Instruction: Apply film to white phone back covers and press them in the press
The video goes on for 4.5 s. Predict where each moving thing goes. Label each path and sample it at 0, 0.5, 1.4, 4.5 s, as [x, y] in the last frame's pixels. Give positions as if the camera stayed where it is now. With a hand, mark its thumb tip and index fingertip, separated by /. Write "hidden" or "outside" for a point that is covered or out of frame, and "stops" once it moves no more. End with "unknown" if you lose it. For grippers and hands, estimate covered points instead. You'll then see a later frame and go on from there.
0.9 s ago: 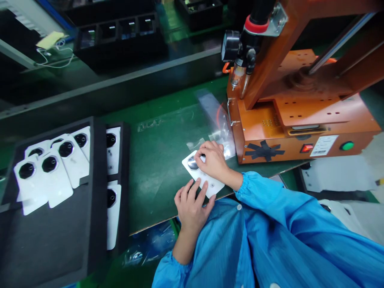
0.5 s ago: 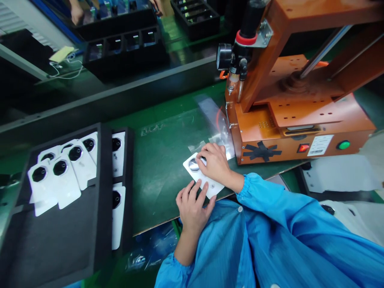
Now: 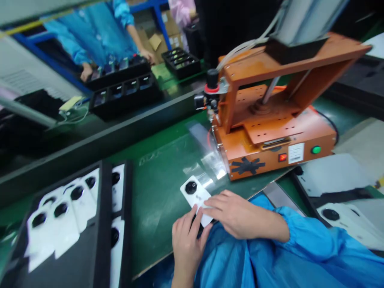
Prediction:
white phone back cover: [199, 200] [251, 192] [357, 174] [269, 133]
left hand: [206, 225]/[203, 211] [204, 183]/[207, 175] [258, 166]/[247, 169] [261, 204]/[266, 206]
right hand: [217, 220]/[202, 214] [270, 208]/[260, 197] [367, 200]/[366, 190] [274, 143]/[267, 140]

